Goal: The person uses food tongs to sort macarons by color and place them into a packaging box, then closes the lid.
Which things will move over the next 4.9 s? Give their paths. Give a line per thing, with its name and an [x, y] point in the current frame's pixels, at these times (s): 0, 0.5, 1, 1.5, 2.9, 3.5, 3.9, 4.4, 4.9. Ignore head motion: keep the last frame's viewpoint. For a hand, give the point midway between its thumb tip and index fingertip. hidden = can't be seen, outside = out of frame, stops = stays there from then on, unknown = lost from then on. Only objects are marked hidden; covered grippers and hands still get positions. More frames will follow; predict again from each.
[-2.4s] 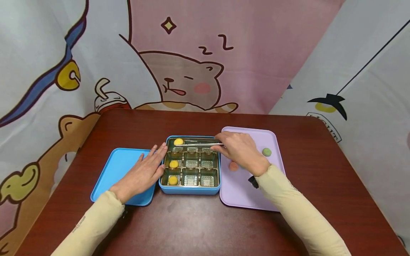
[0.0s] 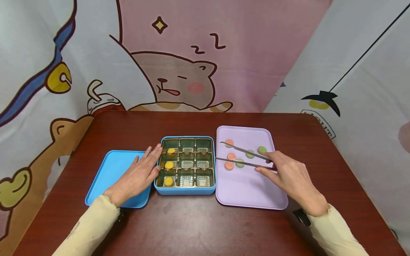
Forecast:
metal food tongs: [247, 157] [261, 161] [268, 166] [267, 168] [265, 169] [266, 168] [265, 168] [260, 167] [253, 169]
green macaron: [240, 163] [240, 163] [240, 163] [240, 163] [239, 164] [240, 162] [237, 162] [231, 162] [222, 165]
right hand: [266, 164] [281, 169] [287, 174] [286, 175] [283, 177] [285, 176] [284, 176] [278, 175] [269, 174]

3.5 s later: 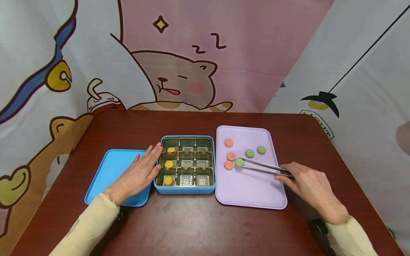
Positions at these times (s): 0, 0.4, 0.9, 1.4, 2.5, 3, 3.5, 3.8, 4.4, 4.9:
metal food tongs: [265, 168] [264, 167] [259, 167] [253, 169] [220, 173] [215, 172] [213, 172] [212, 172] [211, 172] [225, 170]
green macaron: [240, 162] [237, 162] [231, 162] [221, 164] [191, 175] [186, 174] [184, 176] [183, 177] [184, 180] [184, 180]
right hand: [284, 176] [283, 176] [277, 175] [269, 174] [239, 177] [232, 174] [228, 174] [228, 174] [230, 173] [245, 174]

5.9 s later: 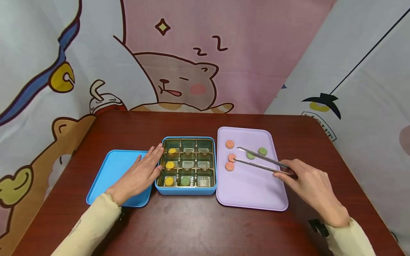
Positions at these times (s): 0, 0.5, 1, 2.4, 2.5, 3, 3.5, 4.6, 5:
metal food tongs: [265, 162] [273, 162] [276, 163] [275, 163] [275, 163] [271, 163] [267, 162] [250, 161] [244, 160]
green macaron: [250, 155] [250, 155] [250, 155] [249, 156] [249, 156] [245, 154] [239, 154] [221, 155] [214, 155]
right hand: [283, 172] [291, 171] [295, 171] [292, 171] [292, 170] [288, 171] [284, 170] [267, 169] [261, 167]

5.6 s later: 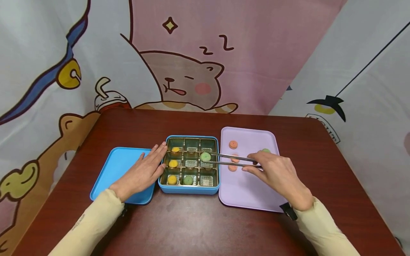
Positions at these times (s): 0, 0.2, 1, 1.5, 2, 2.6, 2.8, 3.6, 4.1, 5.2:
metal food tongs: [235, 161] [231, 160] [222, 159] [219, 158] [222, 158] [256, 157] [264, 157] [284, 160] [288, 163] [287, 165]
green macaron: [205, 156] [201, 158] [193, 158] [189, 159] [189, 163] stops
right hand: [252, 166] [246, 166] [235, 164] [232, 162] [239, 164] [271, 165] [280, 166] [302, 171] [306, 172] [305, 175]

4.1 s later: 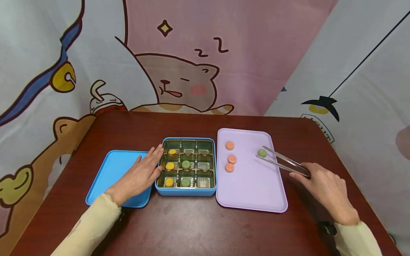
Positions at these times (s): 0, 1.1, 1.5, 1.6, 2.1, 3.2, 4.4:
metal food tongs: [284, 163] [283, 165] [283, 165] [283, 165] [283, 165] [276, 163] [257, 158]
green macaron: [262, 153] [258, 155] [258, 155] [258, 155] [258, 155] [249, 153] [228, 149]
right hand: [302, 172] [301, 175] [300, 174] [300, 174] [300, 174] [292, 172] [274, 166]

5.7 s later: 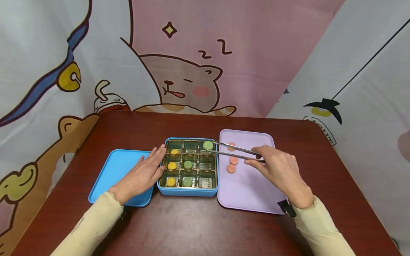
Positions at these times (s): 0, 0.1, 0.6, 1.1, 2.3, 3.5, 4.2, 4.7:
metal food tongs: [238, 152] [236, 151] [227, 149] [221, 148] [218, 148] [259, 167] [259, 173] [257, 173]
green macaron: [208, 145] [206, 145] [198, 144] [192, 146] [190, 152] stops
right hand: [255, 160] [253, 159] [243, 155] [234, 154] [234, 154] [277, 175] [277, 180] [274, 178]

